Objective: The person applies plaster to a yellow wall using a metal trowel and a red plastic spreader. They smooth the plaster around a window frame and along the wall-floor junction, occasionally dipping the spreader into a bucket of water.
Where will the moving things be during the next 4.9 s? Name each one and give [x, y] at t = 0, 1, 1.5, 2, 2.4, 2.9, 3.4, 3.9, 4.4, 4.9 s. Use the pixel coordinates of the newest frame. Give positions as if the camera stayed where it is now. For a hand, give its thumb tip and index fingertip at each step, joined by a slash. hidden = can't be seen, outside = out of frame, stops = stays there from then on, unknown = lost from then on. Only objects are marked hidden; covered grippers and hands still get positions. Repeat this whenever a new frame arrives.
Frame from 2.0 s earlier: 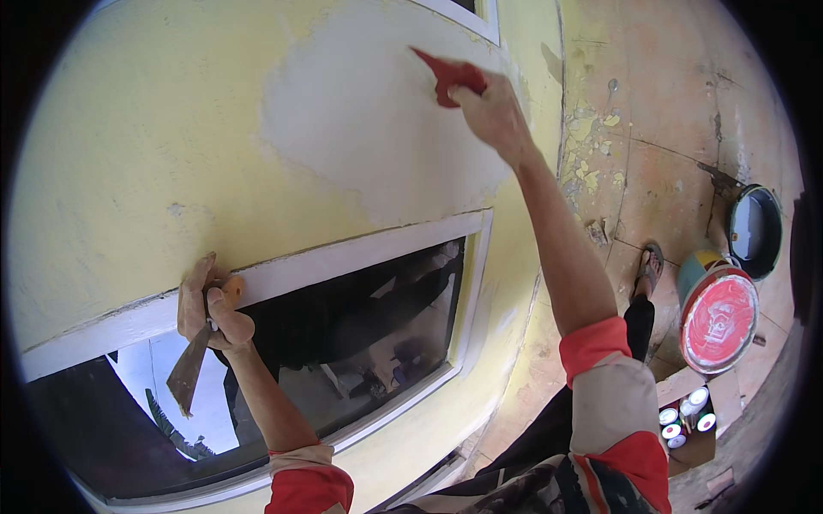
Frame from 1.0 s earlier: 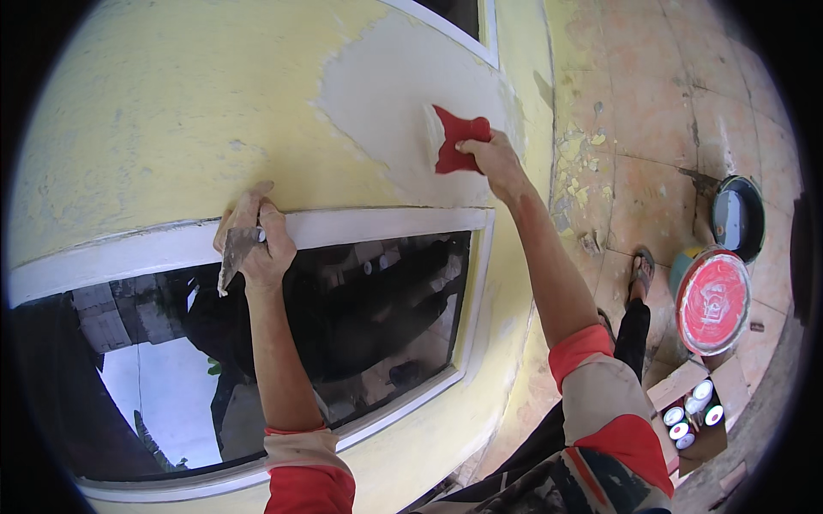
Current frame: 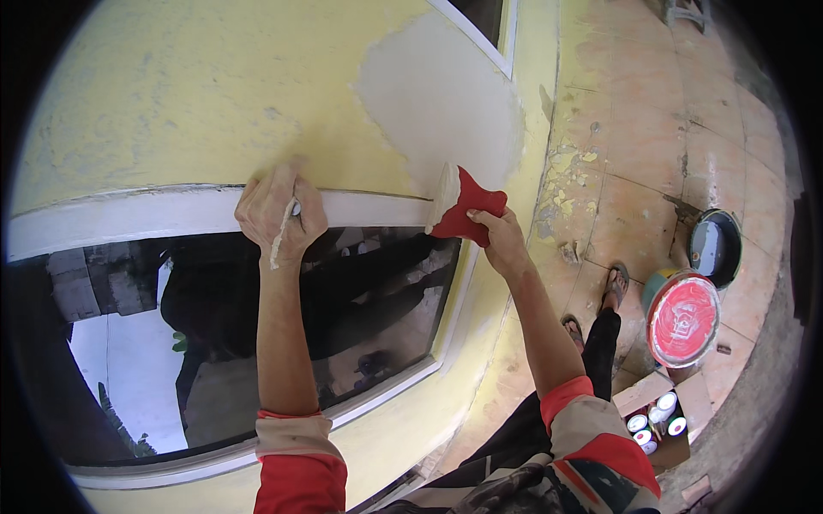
red plastic spreader: [463, 206] [424, 160] [409, 92] [419, 27] [384, 164] [474, 29] [443, 46] [431, 198] [485, 30] [461, 109]
metal putty knife with wooden handle: [288, 218] [344, 241] [300, 276] [301, 266] [301, 258] [292, 255] [294, 235] [290, 220] [286, 241] [273, 241]
left hand: [291, 177]/[298, 155] [325, 188]/[320, 165] [300, 208]/[296, 179] [299, 201]/[294, 172] [297, 195]/[297, 169] [293, 207]/[291, 176] [297, 183]/[300, 163] [299, 179]/[300, 156] [293, 192]/[292, 164] [289, 188]/[289, 162]
right hand: [471, 210]/[467, 198] [424, 172]/[424, 168] [410, 91]/[413, 84] [431, 43]/[413, 21] [414, 177]/[379, 155] [481, 39]/[467, 20] [452, 57]/[430, 35] [448, 203]/[430, 181] [492, 41]/[477, 18] [471, 117]/[455, 97]

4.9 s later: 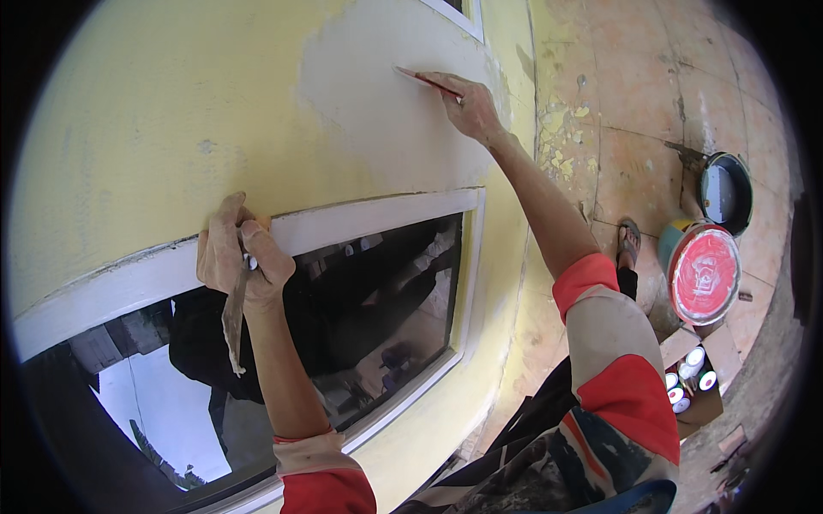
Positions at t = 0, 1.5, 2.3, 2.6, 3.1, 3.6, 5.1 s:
red plastic spreader: [432, 84] [421, 201] [490, 44] [468, 48] [444, 194] [486, 42] [506, 115]
metal putty knife with wooden handle: [242, 283] [252, 263] [236, 306] [238, 303] [224, 284] stops
left hand: [245, 220]/[240, 191] [250, 218]/[244, 188] [229, 258]/[225, 224] [229, 254]/[224, 219] [231, 225]/[230, 189] [235, 223]/[234, 190] [230, 228]/[225, 194]
right hand: [445, 91]/[422, 73] [445, 207]/[424, 187] [499, 54]/[487, 37] [476, 55]/[464, 38] [463, 203]/[442, 185] [488, 52]/[484, 45] [508, 122]/[507, 116]

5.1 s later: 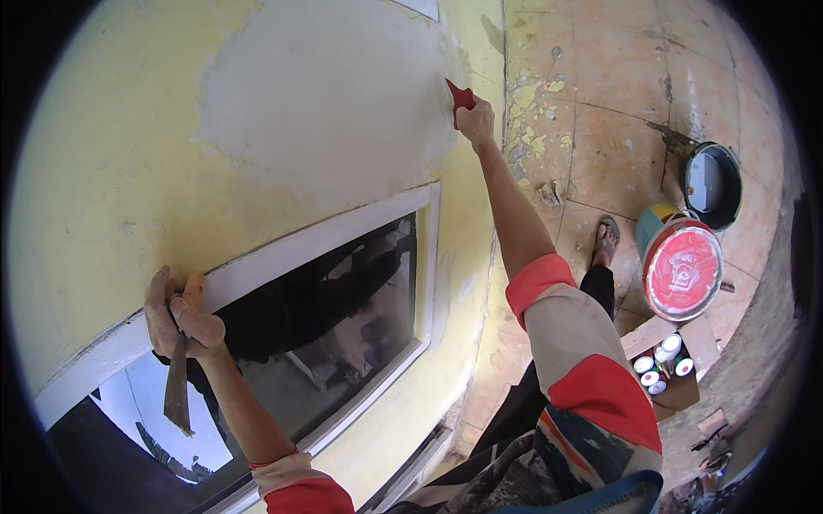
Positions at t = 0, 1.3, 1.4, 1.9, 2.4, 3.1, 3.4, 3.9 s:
red plastic spreader: [460, 99] [544, 290] [560, 290] [584, 286] [488, 193] [546, 185] [539, 177] [547, 179]
metal putty knife with wooden handle: [181, 347] [439, 322] [466, 333] [510, 298] [455, 211] [523, 188] [517, 182] [522, 187]
left hand: [169, 299]/[159, 262] [470, 317]/[492, 289] [499, 331]/[525, 303] [556, 304]/[552, 284] [479, 205]/[474, 203] [540, 192]/[537, 190] [536, 185]/[533, 183] [542, 187]/[538, 186]
right hand: [462, 107]/[462, 99] [552, 303]/[557, 287] [560, 305]/[569, 292] [586, 321]/[593, 292] [661, 267]/[662, 262] [688, 188]/[698, 184] [703, 183]/[708, 186] [698, 193]/[702, 196]

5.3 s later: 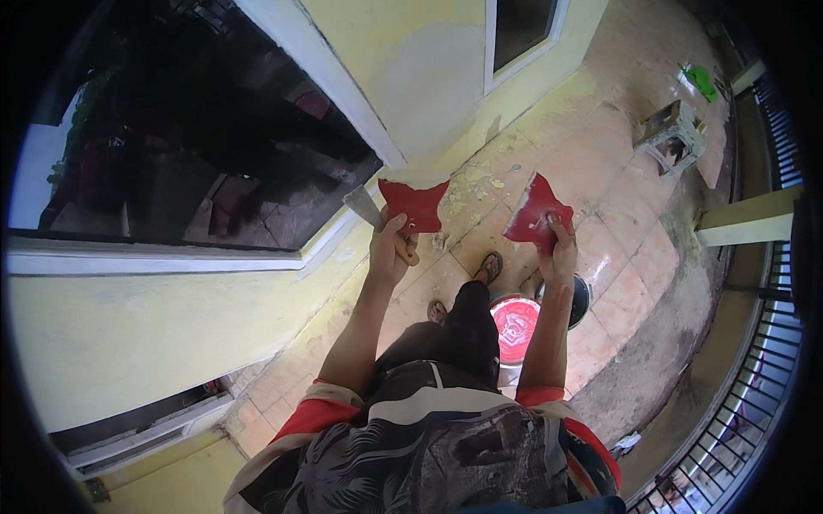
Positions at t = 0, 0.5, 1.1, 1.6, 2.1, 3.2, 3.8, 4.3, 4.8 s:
red plastic spreader: [413, 204] [374, 226] [387, 220] [391, 228] [419, 271] [242, 459] [209, 480] [197, 490] [196, 500]
metal putty knife with wooden handle: [373, 216] [328, 247] [349, 242] [368, 235] [408, 266] [233, 454] [207, 482] [196, 490] [195, 500]
red plastic spreader: [538, 215] [458, 207] [449, 196] [438, 195] [447, 228] [261, 412] [214, 451] [200, 463] [201, 484]
left hand: [402, 217]/[400, 205] [363, 245]/[360, 223] [386, 241]/[381, 221] [399, 253]/[404, 252] [429, 292]/[400, 244] [253, 469]/[228, 449] [210, 482]/[212, 477] [197, 492]/[197, 486] [198, 503]/[193, 496]
right hand: [552, 218]/[552, 206] [470, 204]/[469, 189] [461, 191]/[458, 177] [445, 188]/[437, 174] [454, 221]/[439, 208] [256, 410]/[251, 404] [210, 448]/[207, 449] [198, 463]/[198, 463] [197, 483]/[197, 483]

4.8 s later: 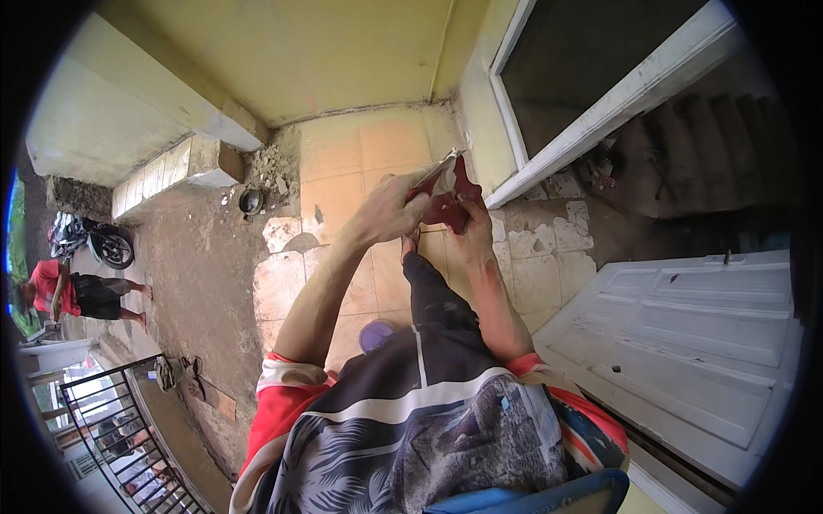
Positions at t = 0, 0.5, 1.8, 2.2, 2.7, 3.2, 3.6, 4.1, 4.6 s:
red plastic spreader: [428, 184] [377, 52] [391, 48] [438, 98] [444, 104] [433, 96] [436, 102] [450, 106] [442, 121]
metal putty knife with wooden handle: [431, 173] hidden [382, 26] [433, 88] [448, 87] [447, 84] [449, 89] [455, 88] [448, 105]
red plastic spreader: [454, 202] [400, 70] [414, 75] [437, 126] [463, 124] [442, 108] [447, 115] [461, 125] [442, 120]
left hand: [419, 200]/[441, 165] [371, 55]/[387, 42] [383, 37]/[392, 40] [431, 94]/[435, 96] [444, 95]/[449, 97] [438, 90]/[448, 96] [440, 95]/[449, 100] [449, 96]/[458, 100] [443, 113]/[448, 118]
right hand: [462, 196]/[458, 180] [409, 66]/[408, 58] [423, 76]/[422, 68] [438, 129]/[445, 123] [466, 126]/[473, 124] [435, 116]/[435, 109] [439, 123]/[442, 116] [463, 129]/[470, 126] [441, 128]/[441, 119]

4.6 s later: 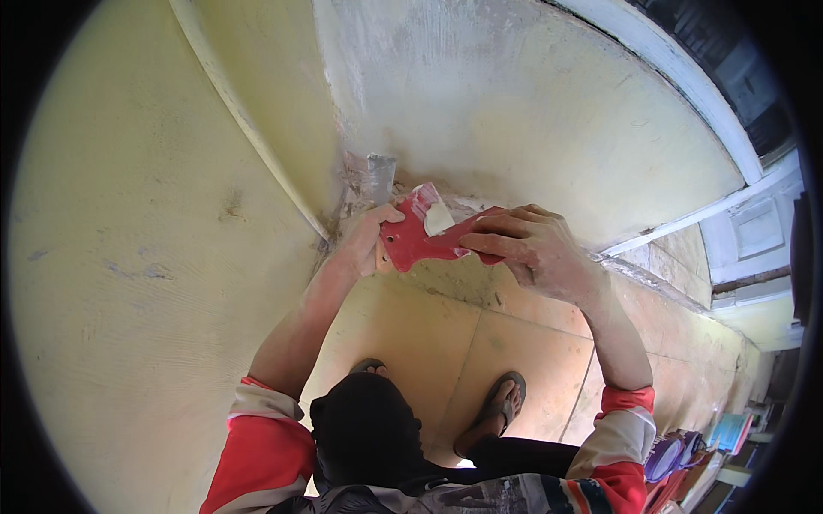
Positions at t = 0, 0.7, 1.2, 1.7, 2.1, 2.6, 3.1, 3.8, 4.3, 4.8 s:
red plastic spreader: [417, 230] [422, 267] [388, 219] [360, 157] [386, 158] [390, 166] [376, 162] [354, 155] [368, 174] [404, 183]
metal putty knife with wooden handle: [381, 188] [390, 237] [339, 186] [307, 116] [330, 139] [339, 141] [325, 134] [304, 132] [315, 135] [358, 142]
red plastic spreader: [469, 235] [488, 275] [476, 252] [482, 222] [447, 216] [435, 211] [473, 227] [496, 230] [455, 220] [470, 226]
left hand: [400, 215]/[412, 209] [406, 257]/[415, 255] [352, 204]/[367, 190] [319, 133]/[329, 125] [354, 144]/[360, 142] [363, 153]/[369, 150] [351, 147]/[358, 141] [327, 144]/[332, 140] [342, 158]/[353, 144] [381, 171]/[382, 160]
right hand: [495, 255]/[469, 239] [501, 276]/[485, 261] [480, 260]/[484, 253] [476, 219]/[492, 220] [438, 213]/[463, 207] [431, 216]/[457, 205] [471, 230]/[495, 228] [484, 231]/[508, 227] [452, 232]/[464, 217] [481, 233]/[481, 207]

